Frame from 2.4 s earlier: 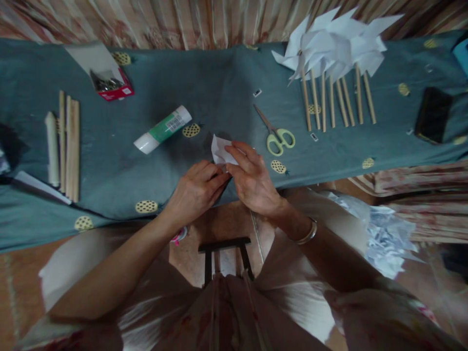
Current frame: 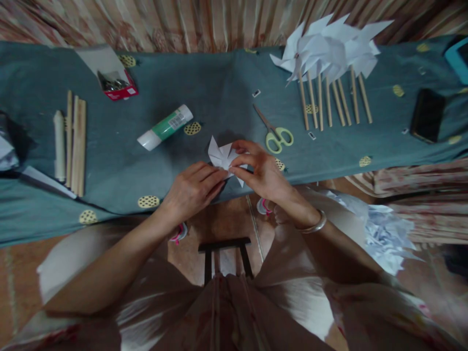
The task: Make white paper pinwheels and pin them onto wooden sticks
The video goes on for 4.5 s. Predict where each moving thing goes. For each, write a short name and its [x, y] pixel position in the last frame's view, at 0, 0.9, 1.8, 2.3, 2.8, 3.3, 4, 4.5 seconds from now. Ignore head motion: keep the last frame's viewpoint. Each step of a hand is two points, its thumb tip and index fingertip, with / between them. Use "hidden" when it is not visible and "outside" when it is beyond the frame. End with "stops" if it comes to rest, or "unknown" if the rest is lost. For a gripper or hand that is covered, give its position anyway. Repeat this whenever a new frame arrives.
left hand: [223, 183]/[229, 177] [224, 183]/[230, 178] [225, 182]/[232, 178] [224, 183]/[230, 179] [225, 183]/[229, 180] [225, 183]/[228, 180] [210, 167]/[215, 166] [225, 182]/[225, 178]
right hand: [231, 169]/[230, 171] [228, 166]/[227, 166] [230, 168]/[225, 167] [236, 169]/[222, 169] [235, 169]/[223, 168] [240, 166]/[225, 166] [247, 159]/[239, 156] [244, 161]/[238, 166]

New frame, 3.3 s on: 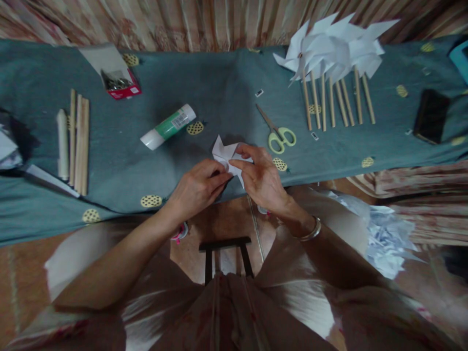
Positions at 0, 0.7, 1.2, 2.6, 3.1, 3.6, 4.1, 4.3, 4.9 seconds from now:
left hand: [227, 183]/[231, 180] [213, 167]/[218, 166] [228, 182]/[227, 178] [224, 184]/[229, 176] [224, 184]/[231, 179] stops
right hand: [242, 166]/[227, 166] [249, 159]/[242, 156] [246, 161]/[241, 166] [230, 168]/[224, 165] [230, 167]/[230, 171] [231, 168]/[231, 171] [232, 168]/[231, 172] [231, 168]/[231, 173] [231, 169]/[227, 171]

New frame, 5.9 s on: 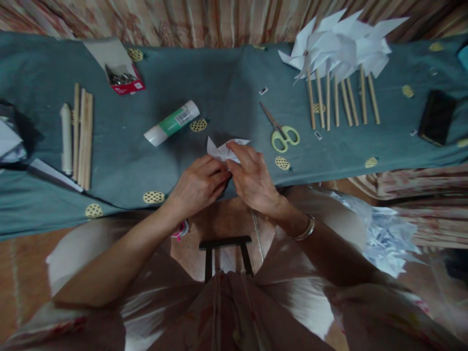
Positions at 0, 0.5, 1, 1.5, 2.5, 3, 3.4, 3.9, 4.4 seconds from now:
white paper pinwheel: [227, 152] [226, 153] [224, 152] [221, 159] [225, 156] [222, 148] [219, 153] [218, 148] [216, 145]
left hand: [228, 181]/[231, 178] [228, 181]/[233, 178] [225, 181]/[230, 176] [211, 170]/[215, 169] [220, 176]/[223, 174] [205, 142]/[216, 152] [206, 139]/[217, 139] [210, 141]/[210, 138] [209, 138]/[207, 130]
right hand: [234, 170]/[222, 168] [238, 167]/[224, 162] [237, 169]/[223, 162] [234, 170]/[220, 164] [234, 164]/[230, 164] [236, 147]/[233, 146] [227, 160]/[222, 159] [232, 151]/[229, 145] [225, 134]/[235, 114]

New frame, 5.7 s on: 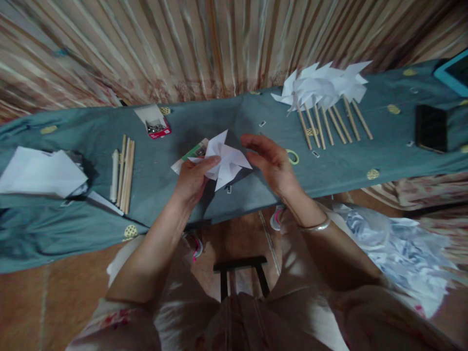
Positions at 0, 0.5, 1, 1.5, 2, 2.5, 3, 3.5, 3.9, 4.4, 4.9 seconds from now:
left hand: [223, 158]/[219, 157] [217, 156]/[215, 155] [222, 159]/[219, 158] [228, 165]/[224, 167] [229, 164]/[225, 170] [230, 166]/[228, 168] [230, 165]/[229, 168] [231, 168]/[229, 170] [229, 165]/[225, 167] [228, 164]/[225, 166] [230, 165]/[226, 172]
right hand: [242, 153]/[242, 142] [243, 167]/[239, 152] [239, 172]/[235, 168] [232, 175]/[232, 174] [232, 172]/[231, 176] [234, 169]/[233, 173] [233, 168]/[234, 170] [234, 168]/[234, 170] [232, 167]/[233, 166] [229, 165]/[239, 142] [228, 167]/[238, 143]

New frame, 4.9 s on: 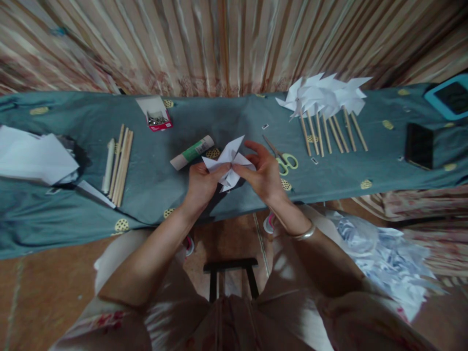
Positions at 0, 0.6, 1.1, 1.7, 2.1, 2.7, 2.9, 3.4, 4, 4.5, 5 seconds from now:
white paper pinwheel: [230, 165] [232, 165] [233, 173] [232, 172] [221, 154] [223, 155] [225, 156] [226, 157] [227, 158] [229, 159] [224, 155]
left hand: [232, 164]/[227, 171] [233, 166]/[230, 167] [235, 174]/[228, 175] [233, 172]/[230, 170] [223, 153]/[220, 151] [226, 157]/[225, 157] [228, 157]/[226, 156] [231, 159]/[227, 157] [233, 162]/[230, 158] [233, 163]/[230, 161] [225, 156]/[223, 154]
right hand: [230, 166]/[241, 143] [231, 166]/[237, 150] [231, 174]/[233, 159] [235, 170]/[236, 153] [237, 173]/[232, 164] [232, 169]/[230, 169] [235, 166]/[234, 167] [235, 163]/[236, 166] [234, 164]/[236, 169] [233, 164]/[236, 169] [241, 157]/[241, 157]

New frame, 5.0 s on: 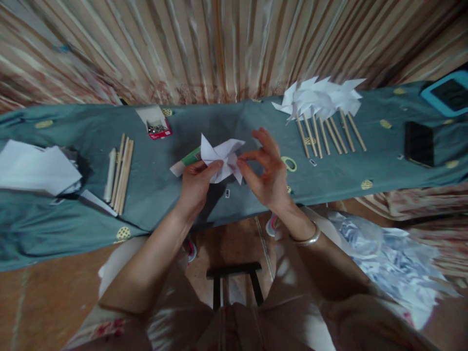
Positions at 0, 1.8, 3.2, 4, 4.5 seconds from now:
white paper pinwheel: [222, 161] [173, 152] [176, 147] [192, 147] [200, 148]
left hand: [223, 161]/[222, 160] [170, 153]/[177, 156] [173, 148]/[179, 152] [193, 149]/[190, 153] [202, 150]/[200, 153]
right hand: [239, 162]/[239, 162] [169, 131]/[166, 132] unknown

